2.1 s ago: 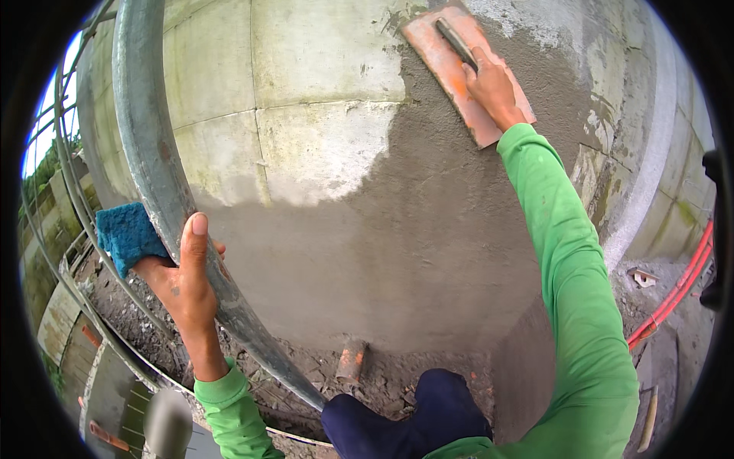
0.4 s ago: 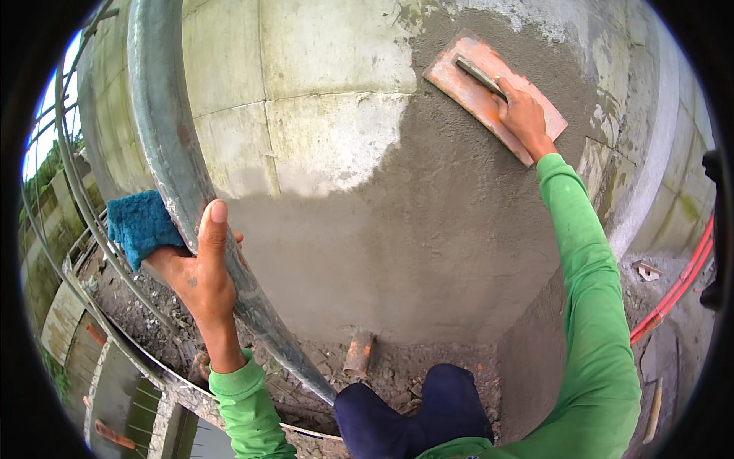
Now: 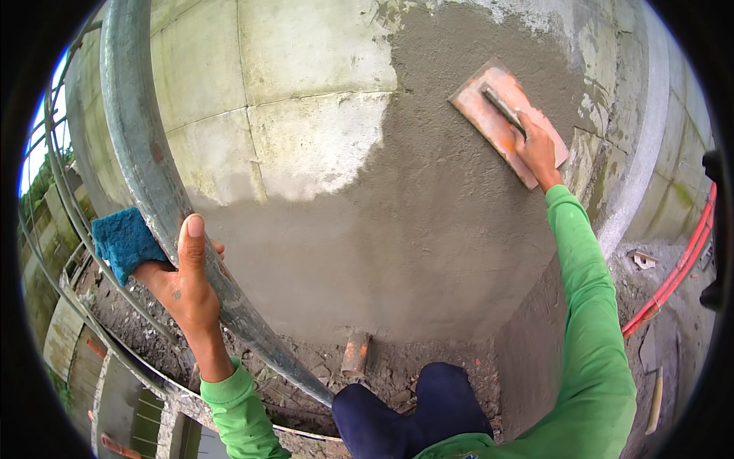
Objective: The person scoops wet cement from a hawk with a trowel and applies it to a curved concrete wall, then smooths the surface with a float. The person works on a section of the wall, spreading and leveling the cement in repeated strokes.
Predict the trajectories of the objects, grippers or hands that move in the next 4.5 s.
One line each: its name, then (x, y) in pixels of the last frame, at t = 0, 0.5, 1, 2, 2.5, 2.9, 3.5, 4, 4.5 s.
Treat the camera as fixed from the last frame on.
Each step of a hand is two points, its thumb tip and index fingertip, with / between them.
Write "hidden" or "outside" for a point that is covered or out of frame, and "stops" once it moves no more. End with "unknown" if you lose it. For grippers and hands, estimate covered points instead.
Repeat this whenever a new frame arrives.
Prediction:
orange plastering float: (508, 122) (492, 135) (446, 136) (426, 171) (427, 184) (446, 170) (412, 177) (455, 169) (471, 125)
right hand: (510, 127)/(511, 110) (491, 147)/(493, 128) (447, 152)/(453, 133) (428, 179)/(422, 156) (426, 192)/(413, 175) (444, 180)/(435, 161) (417, 182)/(405, 162) (454, 182)/(445, 162) (481, 129)/(460, 113)

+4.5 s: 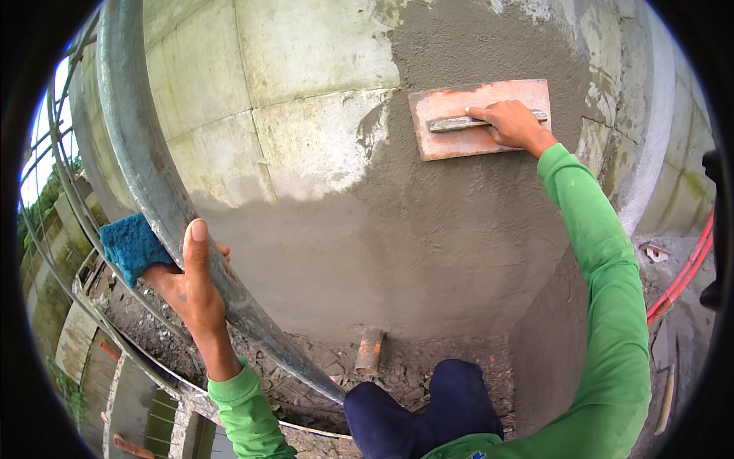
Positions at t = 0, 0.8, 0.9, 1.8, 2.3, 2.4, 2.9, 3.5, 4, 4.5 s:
orange plastering float: (482, 118) (476, 112) (482, 110) (465, 56) (463, 59) (464, 54) (469, 51) (487, 43) (452, 75) (470, 76)
right hand: (492, 122)/(470, 106) (488, 116)/(466, 100) (492, 110)/(469, 97) (464, 60)/(457, 38) (467, 61)/(457, 38) (465, 56)/(459, 33) (467, 57)/(458, 34) (488, 43)/(489, 23) (455, 74)/(451, 56) (472, 82)/(466, 62)

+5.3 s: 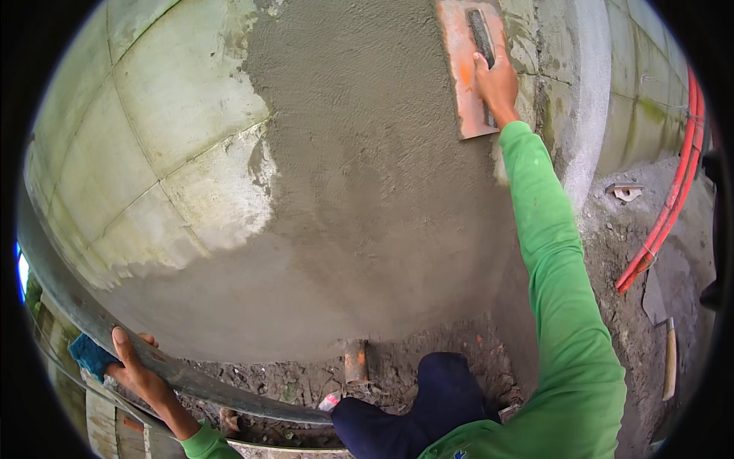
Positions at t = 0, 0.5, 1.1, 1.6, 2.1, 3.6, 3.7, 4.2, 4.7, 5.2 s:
orange plastering float: (475, 65) (502, 69) (487, 89) (482, 78) (481, 129) (412, 128) (388, 198) (378, 179) (386, 181) (400, 190)
left hand: (117, 328)/(119, 332) (112, 330)/(119, 330) (95, 335)/(109, 335) (105, 334)/(125, 338) (105, 335)/(126, 337) (111, 334)/(120, 332) (117, 327)/(126, 328) stops
right hand: (474, 65)/(483, 60) (501, 66)/(512, 64) (493, 84)/(506, 77) (482, 71)/(492, 63) (484, 133)/(492, 124) (417, 141)/(424, 127) (405, 204)/(398, 189) (386, 187)/(378, 174) (399, 190)/(390, 174) (412, 192)/(399, 174)

